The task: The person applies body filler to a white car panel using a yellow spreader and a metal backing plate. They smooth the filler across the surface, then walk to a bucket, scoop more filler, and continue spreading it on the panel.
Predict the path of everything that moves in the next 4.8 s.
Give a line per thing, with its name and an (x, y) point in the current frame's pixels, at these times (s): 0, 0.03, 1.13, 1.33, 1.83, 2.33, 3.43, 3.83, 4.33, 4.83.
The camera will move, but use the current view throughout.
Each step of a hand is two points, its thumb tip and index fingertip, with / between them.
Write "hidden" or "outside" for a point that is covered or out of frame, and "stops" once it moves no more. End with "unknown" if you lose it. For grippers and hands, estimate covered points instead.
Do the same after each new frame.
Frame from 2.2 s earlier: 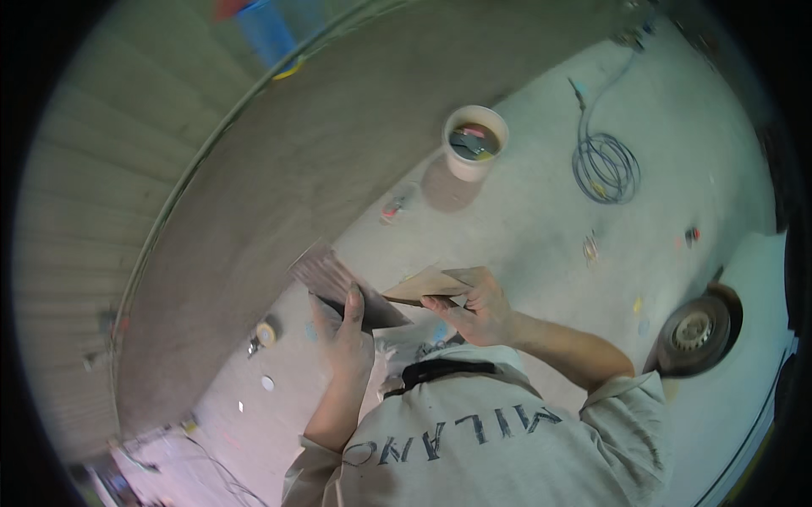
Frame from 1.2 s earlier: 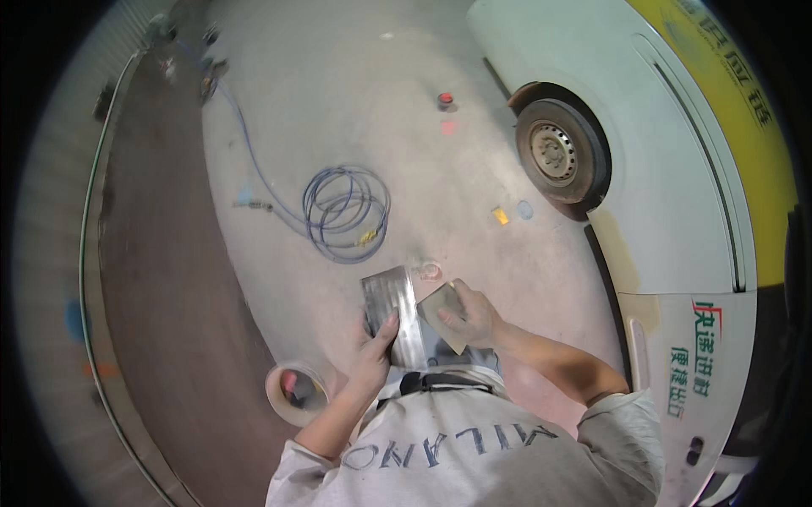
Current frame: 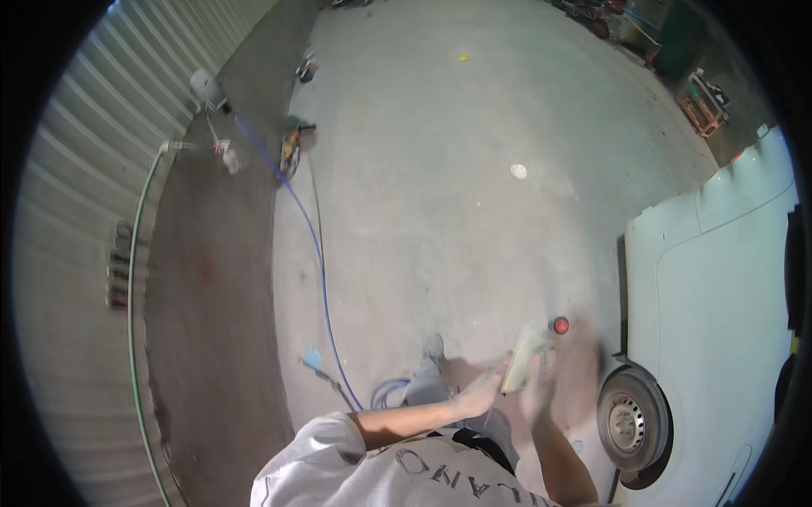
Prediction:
small steel scraper plate: hidden hidden (463, 51) (445, 25) (388, 1) outside (325, 11) (333, 45) (312, 61) (311, 62)
yellowish filler spreader: (521, 360) (511, 358) (486, 52) (459, 22) outside outside (334, 7) (328, 47) (336, 50) (339, 50)
left hand: (511, 370)/(514, 387) (505, 350)/(515, 364) (456, 46)/(455, 48) (438, 22)/(437, 23) (391, 1)/(391, 1) outside (327, 9)/(327, 10) (337, 41)/(333, 45) (322, 57)/(316, 62) (325, 57)/(315, 63)
right hand: (545, 375)/(540, 362) (527, 365)/(527, 351) (498, 51)/(490, 47) (474, 18)/(467, 16) outside outside (327, 11)/(331, 11) (325, 50)/(324, 51) (329, 53)/(331, 52) (329, 51)/(333, 54)

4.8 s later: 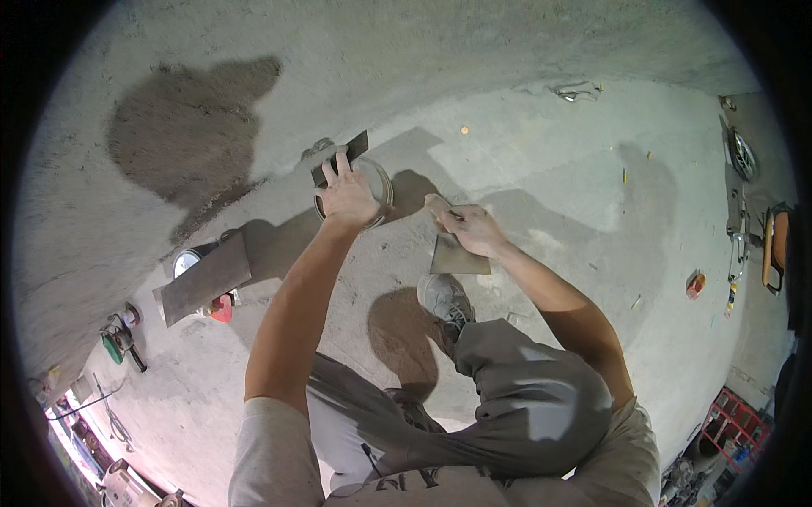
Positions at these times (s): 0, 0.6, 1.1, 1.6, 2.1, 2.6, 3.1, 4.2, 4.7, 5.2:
small steel scraper plate: (340, 157) (379, 157) (287, 224) (294, 215) (295, 214) (324, 182) (361, 172) (399, 287) (373, 252) (395, 287)
yellowish filler spreader: (459, 255) (434, 222) (447, 198) (385, 205) (387, 203) (430, 174) (491, 215) (463, 263) (463, 243) (401, 205)
white hardener tube: (440, 210) (440, 215) (440, 219) (440, 219) (440, 219) (440, 219) (440, 219) (440, 219) (440, 219) (451, 225)
round metal can lid: (359, 194) (368, 202) (324, 251) (326, 241) (327, 242) (346, 213) (375, 200) (366, 205) stops
left hand: (389, 213)/(353, 172) (395, 227)/(387, 171) (354, 256)/(303, 226) (361, 243)/(304, 226) (361, 242)/(305, 226) (373, 228)/(335, 190) (407, 227)/(376, 184) (378, 257)/(389, 230) (343, 244)/(345, 220) (377, 269)/(386, 249)
right hand: (439, 212)/(442, 221) (402, 183)/(415, 192) (444, 191)/(439, 172) (383, 204)/(388, 204) (380, 199)/(394, 190) (444, 174)/(450, 162) (508, 227)/(510, 213) (467, 289)/(452, 279) (475, 257)/(461, 243) (443, 198)/(430, 192)

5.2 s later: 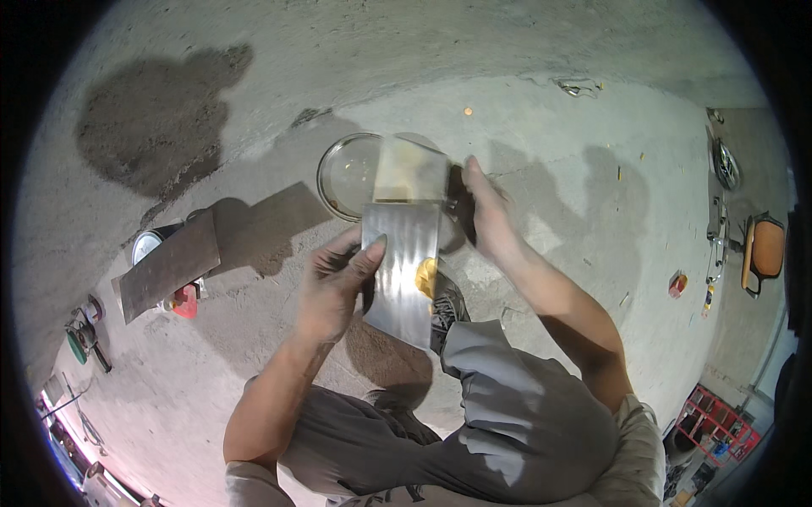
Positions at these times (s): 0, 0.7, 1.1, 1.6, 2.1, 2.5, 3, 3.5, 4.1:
small steel scraper plate: (400, 270) (385, 246) (397, 241) (421, 258) (418, 260) (414, 259) (415, 273) (397, 271) (356, 248)
yellowish filler spreader: (411, 172) (377, 157) (389, 159) (415, 167) (411, 168) (405, 167) (426, 178) (451, 236) (436, 250)
white hardener tube: (453, 205) (470, 217) (477, 225) (475, 252) (467, 258) (459, 265) (447, 237) (436, 212) (436, 212)
left hand: (379, 247)/(388, 225) (359, 221)/(367, 200) (374, 216)/(383, 207) (398, 230)/(407, 212) (395, 232)/(404, 214) (389, 231)/(398, 216) (396, 244)/(409, 221) (380, 251)/(380, 220) (332, 229)/(339, 215)
right hand: (455, 170)/(436, 165) (465, 208)/(454, 209) (473, 218)/(484, 233) (467, 259)/(475, 249) (460, 269)/(470, 253) (458, 280)/(475, 266) (474, 192)/(461, 184) (453, 235)/(450, 201) (454, 265)/(452, 259)

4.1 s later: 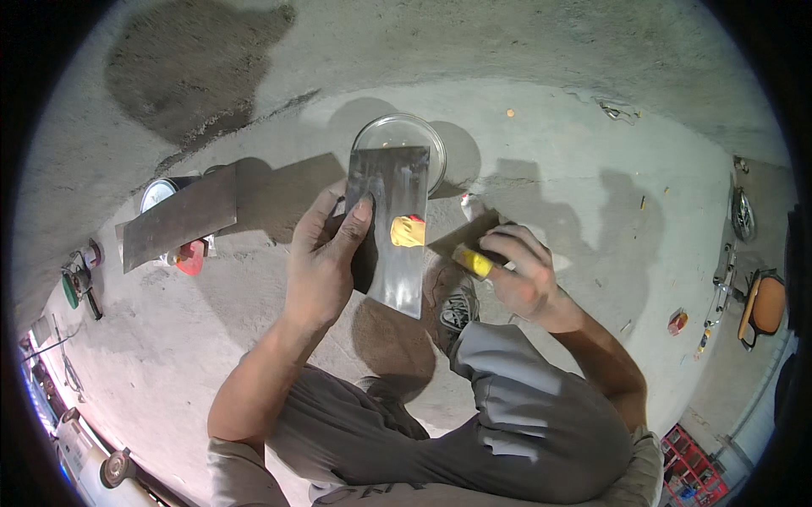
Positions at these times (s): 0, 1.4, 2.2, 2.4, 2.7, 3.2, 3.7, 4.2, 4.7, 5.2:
small steel scraper plate: (388, 228) (398, 218) (395, 211) (390, 206) (408, 217) (399, 215) (376, 210) (389, 229) (414, 236) (384, 213)
yellowish filler spreader: (467, 245) (449, 224) (457, 235) (444, 254) (464, 214) (439, 227) (413, 242) (443, 237) (474, 205) (452, 243)
left hand: (368, 203)/(375, 191) (368, 209)/(372, 173) (376, 212)/(379, 168) (376, 209)/(384, 174) (377, 207)/(388, 175) (364, 206)/(370, 169) (352, 206)/(353, 167) (355, 218)/(364, 180) (383, 226)/(391, 199) (351, 202)/(364, 185)
right hand: (482, 262)/(481, 256) (467, 267)/(458, 251) (473, 274)/(471, 265) (472, 267)/(469, 257) (473, 261)/(463, 246) (468, 266)/(450, 253) (455, 272)/(440, 255) (462, 285)/(457, 267) (489, 208)/(494, 173) (465, 272)/(457, 243)

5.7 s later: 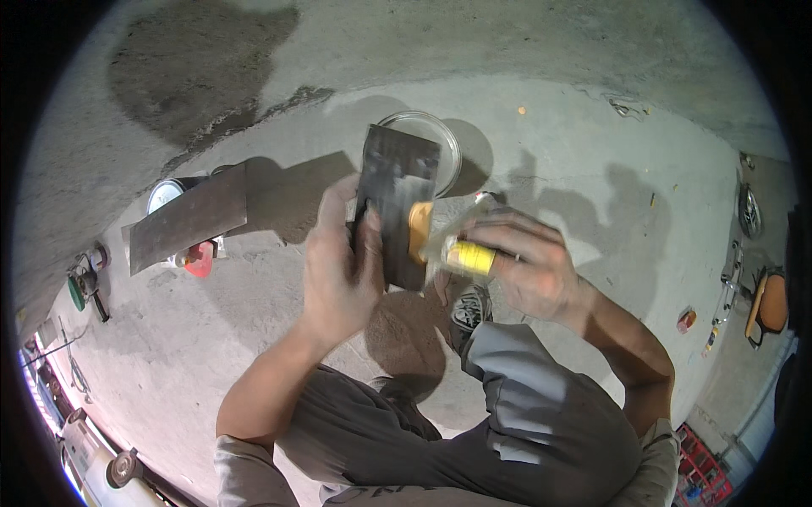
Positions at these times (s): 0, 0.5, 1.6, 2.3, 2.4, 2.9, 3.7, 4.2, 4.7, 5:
small steel scraper plate: (397, 205) (388, 198) (409, 212) (375, 193) (411, 207) (395, 204) (383, 201) (384, 202) (373, 189) (404, 234)
yellowish filler spreader: (463, 243) (451, 253) (457, 224) (463, 262) (443, 288) (464, 251) (470, 241) (470, 242) (463, 265) (461, 251)
left hand: (367, 215)/(366, 183) (367, 213)/(364, 178) (366, 216)/(364, 177) (353, 210)/(345, 173) (372, 214)/(376, 184) (376, 221)/(370, 184) (364, 213)/(355, 175) (362, 218)/(358, 181) (361, 213)/(350, 174) (370, 226)/(375, 197)
right hand: (490, 262)/(468, 258) (476, 271)/(456, 263) (477, 271)/(461, 255) (471, 306)/(459, 285) (460, 330)/(442, 307) (489, 282)/(474, 266) (479, 276)/(461, 266) (484, 273)/(469, 251) (473, 308)/(457, 290) (467, 297)/(454, 284)

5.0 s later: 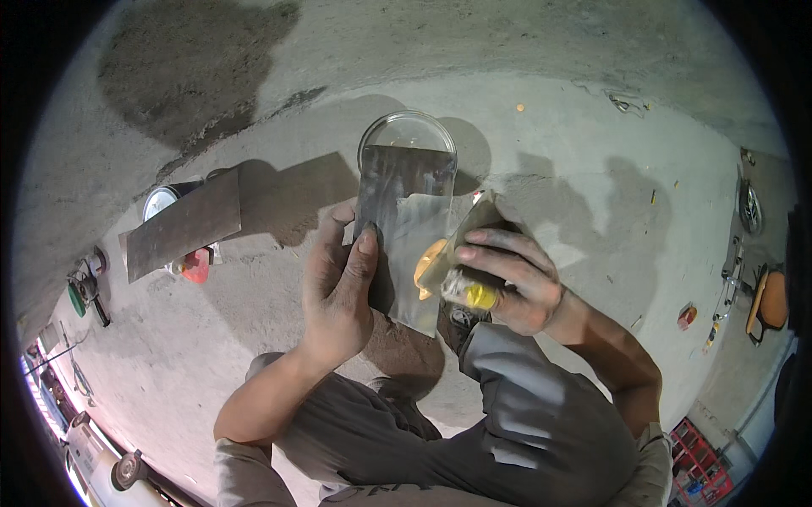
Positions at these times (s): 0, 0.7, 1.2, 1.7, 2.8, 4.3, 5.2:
small steel scraper plate: (403, 236) (396, 175) (392, 183) stops
yellowish filler spreader: (462, 253) (466, 282) (467, 306) (434, 319) (398, 329) hidden hidden
long steel plate: (184, 224) (184, 224) (184, 224) (184, 224) (183, 233) outside hidden
left hand: (368, 231)/(373, 200) (373, 189)/(361, 174) (288, 438)/(286, 431) (338, 439)/(334, 433) (147, 304)/(128, 279) unknown
right hand: (468, 300)/(455, 288) (467, 276)/(452, 246) (477, 320)/(451, 292) (440, 325)/(407, 287) (407, 343)/(378, 327) unknown

